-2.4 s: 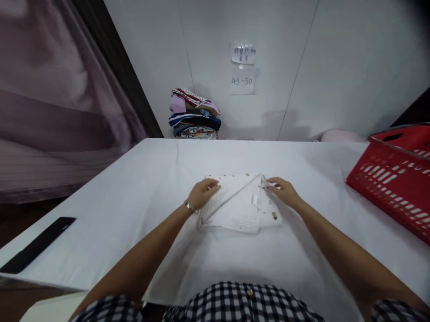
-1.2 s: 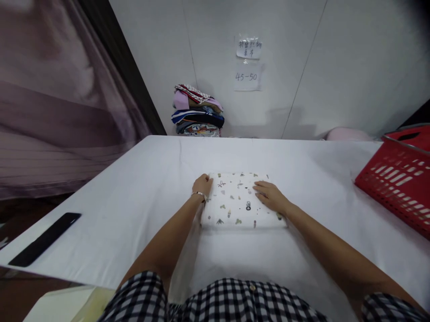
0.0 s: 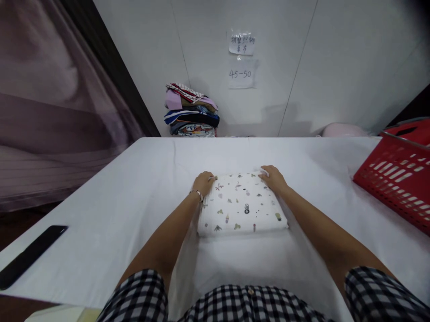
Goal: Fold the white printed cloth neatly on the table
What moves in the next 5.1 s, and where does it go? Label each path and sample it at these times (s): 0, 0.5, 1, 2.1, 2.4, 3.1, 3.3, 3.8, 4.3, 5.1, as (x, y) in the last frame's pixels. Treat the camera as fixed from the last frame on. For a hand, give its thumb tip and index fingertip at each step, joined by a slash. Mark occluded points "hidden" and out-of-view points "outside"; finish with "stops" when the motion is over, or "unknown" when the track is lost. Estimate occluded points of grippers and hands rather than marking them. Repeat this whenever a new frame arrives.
white printed cloth: (241, 204) (241, 205) (242, 204) (239, 202) (239, 202) (256, 200) (258, 202) (261, 198) stops
left hand: (214, 178)/(214, 179) (222, 181)/(223, 178) (221, 178)/(221, 178) (231, 187)/(229, 176) (226, 185)/(223, 176) (227, 209)/(225, 212) (214, 206)/(215, 206) (217, 198)/(225, 195) (216, 196)/(222, 195) (216, 202)/(223, 200)
right hand: (261, 174)/(260, 168) (255, 178)/(253, 177) (254, 176)/(252, 175) (242, 186)/(240, 176) (244, 188)/(242, 178) (285, 182)/(279, 176) (264, 198)/(259, 195) (248, 229)/(247, 225) (247, 226)/(245, 225) (251, 234)/(242, 227)

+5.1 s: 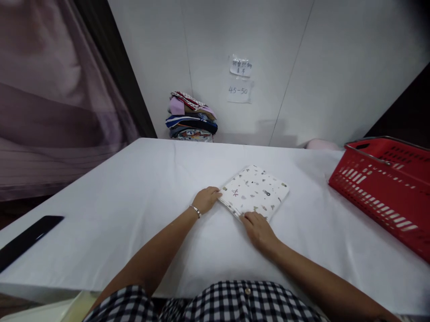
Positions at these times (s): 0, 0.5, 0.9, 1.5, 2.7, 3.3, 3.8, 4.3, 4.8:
white printed cloth: (255, 192) (257, 193) (256, 194) (254, 199) (254, 198) (254, 199) (254, 205) (255, 207) (253, 203)
left hand: (216, 197)/(222, 196) (234, 195)/(235, 187) (226, 195)/(230, 191) (233, 192)/(230, 193) (240, 176)/(234, 176) (237, 171)/(232, 174) (235, 171)/(232, 174) (236, 171)/(233, 174) (233, 191)/(228, 186)
right hand: (247, 223)/(239, 218) (247, 231)/(238, 224) (261, 236)/(252, 236) (256, 222)/(251, 212) (256, 224)/(250, 215) (257, 224)/(250, 214) (260, 188)/(260, 179) (258, 184)/(260, 177) (266, 209)/(266, 199)

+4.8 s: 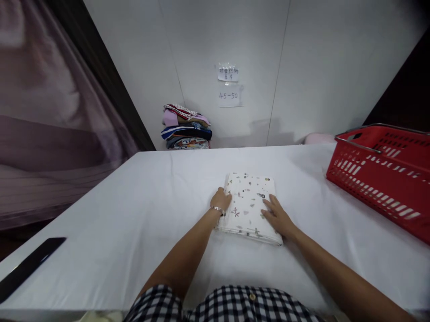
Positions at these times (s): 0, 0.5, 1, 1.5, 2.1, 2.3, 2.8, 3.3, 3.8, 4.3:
white printed cloth: (250, 206) (247, 199) (248, 198) (246, 198) (254, 201) (254, 200) (258, 198) (256, 202) stops
left hand: (229, 195)/(224, 191) (226, 198)/(222, 192) (226, 208)/(222, 213) (223, 209)/(218, 210) (254, 235)/(248, 237) (233, 206)/(233, 206) (219, 185)/(226, 181) (216, 196)/(223, 192) stops
right hand: (262, 210)/(263, 200) (267, 211)/(263, 201) (245, 233)/(236, 221) (254, 235)/(248, 222) (288, 201)/(283, 197) (265, 222)/(259, 212) (254, 238)/(243, 226) (268, 245)/(255, 232) (261, 237)/(256, 232) (259, 243)/(255, 236)

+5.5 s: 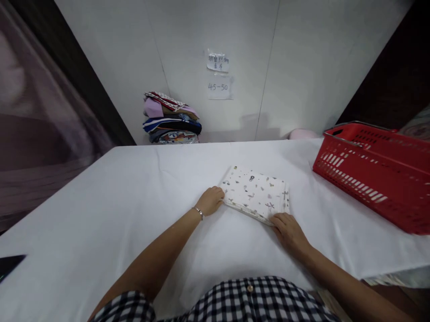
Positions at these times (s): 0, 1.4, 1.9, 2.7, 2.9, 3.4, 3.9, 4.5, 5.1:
left hand: (222, 201)/(225, 200) (236, 190)/(236, 185) (226, 199)/(224, 190) (241, 188)/(235, 180) (229, 185)/(224, 180) (230, 196)/(227, 185) (235, 217)/(238, 213) stops
right hand: (274, 224)/(269, 222) (265, 209)/(264, 199) (279, 197)/(276, 191) (273, 192)/(273, 184) (280, 201)/(277, 192) (279, 201)/(273, 194) (290, 211)/(281, 206) (290, 213)/(281, 209) (290, 213)/(283, 211)

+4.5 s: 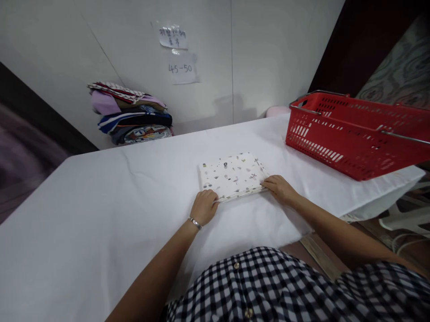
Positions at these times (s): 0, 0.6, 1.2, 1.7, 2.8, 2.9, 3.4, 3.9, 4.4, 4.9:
white printed cloth: (232, 175) (233, 176) (233, 176) (232, 176) (228, 180) (228, 181) (229, 180) (228, 182) (225, 184) (223, 181)
left hand: (217, 203)/(217, 202) (216, 202)/(218, 202) (216, 202)/(217, 201) (221, 190)/(222, 187) (203, 175)/(195, 168) (209, 178)/(201, 168) (210, 187)/(211, 180) (195, 182)/(188, 179) (189, 181)/(178, 178) (180, 183)/(183, 178)
right hand: (267, 188)/(259, 186) (267, 188)/(261, 187) (266, 191)/(259, 189) (254, 183)/(254, 188) (247, 175)/(248, 165) (240, 174)/(239, 163) (240, 166)/(239, 160) (243, 168)/(244, 162) (245, 175)/(248, 173) (226, 215)/(224, 211)

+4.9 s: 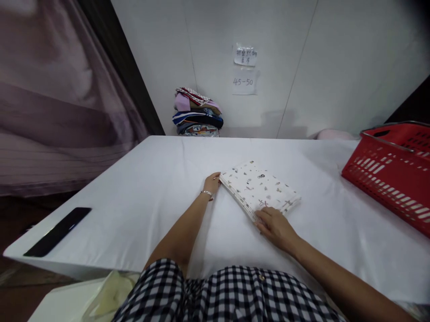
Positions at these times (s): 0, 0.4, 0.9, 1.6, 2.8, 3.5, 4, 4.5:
left hand: (218, 178)/(221, 174) (219, 179)/(225, 174) (217, 180)/(224, 175) (220, 178)/(224, 176) (219, 179)/(220, 178) (234, 182)/(236, 179) (227, 189)/(228, 187) (233, 188)/(232, 189)
right hand: (256, 223)/(254, 218) (260, 222)/(256, 217) (260, 222)/(256, 218) (263, 227)/(255, 216) (261, 227)/(252, 223) (259, 230)/(252, 224) (292, 225)/(281, 220) (280, 223)/(270, 217)

